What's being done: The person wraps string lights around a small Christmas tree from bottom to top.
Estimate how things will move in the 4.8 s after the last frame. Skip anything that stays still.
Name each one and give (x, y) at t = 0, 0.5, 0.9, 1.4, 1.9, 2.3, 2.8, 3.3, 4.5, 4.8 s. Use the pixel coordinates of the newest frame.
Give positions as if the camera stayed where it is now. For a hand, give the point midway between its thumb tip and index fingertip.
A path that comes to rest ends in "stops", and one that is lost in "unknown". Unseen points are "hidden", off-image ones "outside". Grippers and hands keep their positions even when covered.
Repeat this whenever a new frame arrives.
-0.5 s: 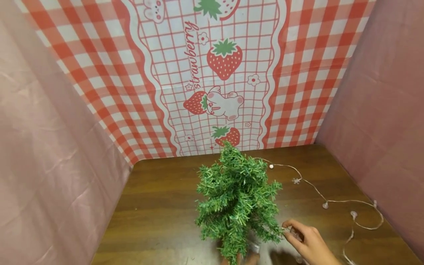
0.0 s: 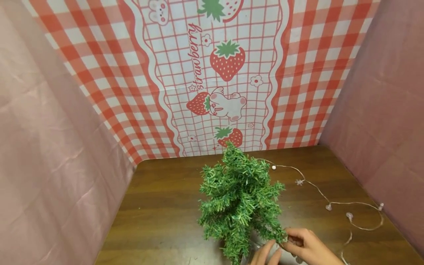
string lights with battery box: (329, 205) (330, 205) (329, 205) (327, 205) (318, 235) (322, 234) (328, 237) (332, 222) (312, 189) (301, 181)
left hand: (286, 259) (289, 258) (279, 253) (271, 248) (266, 247) (269, 249) outside outside (186, 163) (194, 157)
right hand: (286, 242) (293, 256) (311, 252) (318, 239) (348, 234) (368, 224) (369, 218) (380, 203) (339, 168) (325, 158)

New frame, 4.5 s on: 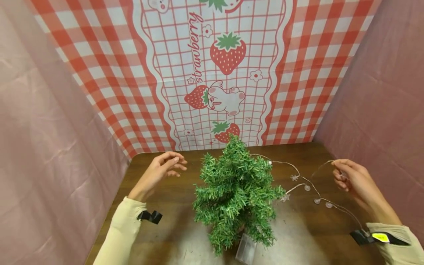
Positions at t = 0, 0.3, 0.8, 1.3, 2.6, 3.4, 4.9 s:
string lights with battery box: (307, 185) (297, 177) (295, 174) (266, 155) (230, 134) (217, 151) (253, 149)
left hand: (185, 158) (192, 151) (208, 146) (228, 138) (211, 138) (189, 157) (179, 169)
right hand: (336, 164) (322, 155) (293, 141) (266, 125) (249, 138) (255, 143) (296, 137)

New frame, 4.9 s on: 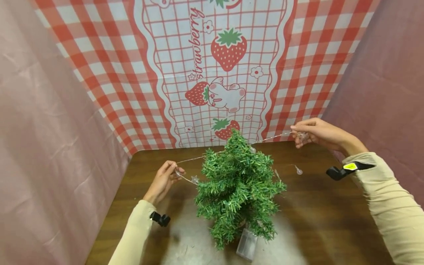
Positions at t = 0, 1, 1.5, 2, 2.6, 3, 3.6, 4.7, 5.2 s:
string lights with battery box: (254, 145) (260, 134) (257, 129) (243, 120) (243, 134) (229, 116) (223, 160) (227, 204) (228, 225)
left hand: (180, 165) (190, 164) (192, 164) (183, 156) (177, 164) (178, 161) (170, 179) (162, 205) (170, 221)
right hand: (297, 133) (299, 103) (289, 108) (291, 91) (307, 104) (286, 91) (299, 142) (319, 213) (283, 216)

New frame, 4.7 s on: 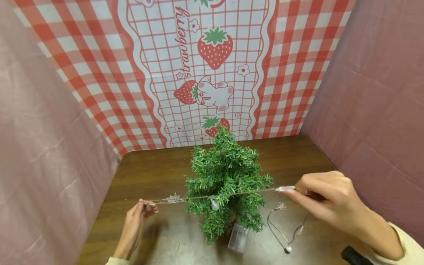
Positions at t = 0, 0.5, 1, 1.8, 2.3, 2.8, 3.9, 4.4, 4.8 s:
string lights with battery box: (215, 198) (217, 219) (231, 215) (254, 210) (253, 210) (247, 203) (261, 215) (268, 213) (270, 203)
small green Christmas tree: (226, 184) (226, 184) (226, 184) (226, 184) (224, 179) (222, 174) (227, 173) stops
left hand: (153, 203) (160, 219) (187, 229) (207, 204) unknown
right hand: (298, 199) (269, 207) (258, 195) (269, 185) (266, 188) (262, 176) (344, 187) (347, 177) (332, 164)

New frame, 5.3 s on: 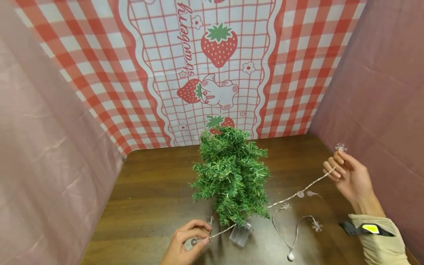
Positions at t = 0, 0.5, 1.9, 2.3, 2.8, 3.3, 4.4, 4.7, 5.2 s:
string lights with battery box: (277, 204) (277, 200) (273, 195) (272, 191) (273, 187) (271, 177) (265, 162) (258, 145) (244, 128)
left hand: (213, 238) (211, 232) (224, 235) (225, 228) (222, 220) (188, 192) (215, 122) (224, 120) (231, 125)
right hand: (344, 159) (354, 151) (352, 132) (352, 130) (335, 127) (312, 112) (257, 109) (244, 110) (235, 112)

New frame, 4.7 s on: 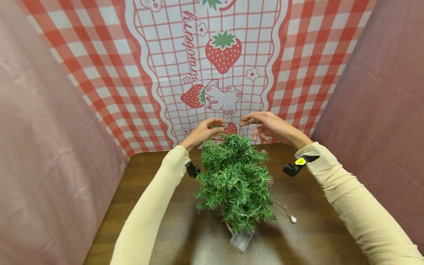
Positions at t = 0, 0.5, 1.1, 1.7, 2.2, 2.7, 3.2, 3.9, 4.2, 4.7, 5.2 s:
string lights with battery box: (262, 152) (248, 135) (240, 131) (249, 140) (254, 145) (249, 139) (246, 132) (244, 130) stops
left hand: (228, 126) (235, 131) (234, 133) (232, 133) (233, 134) (226, 135) (218, 129) (202, 122) (197, 123) (190, 123) (184, 128)
right hand: (249, 116) (240, 119) (248, 129) (268, 145) (262, 154) (268, 145) (276, 140) (282, 140) (289, 137) (297, 137) (294, 131)

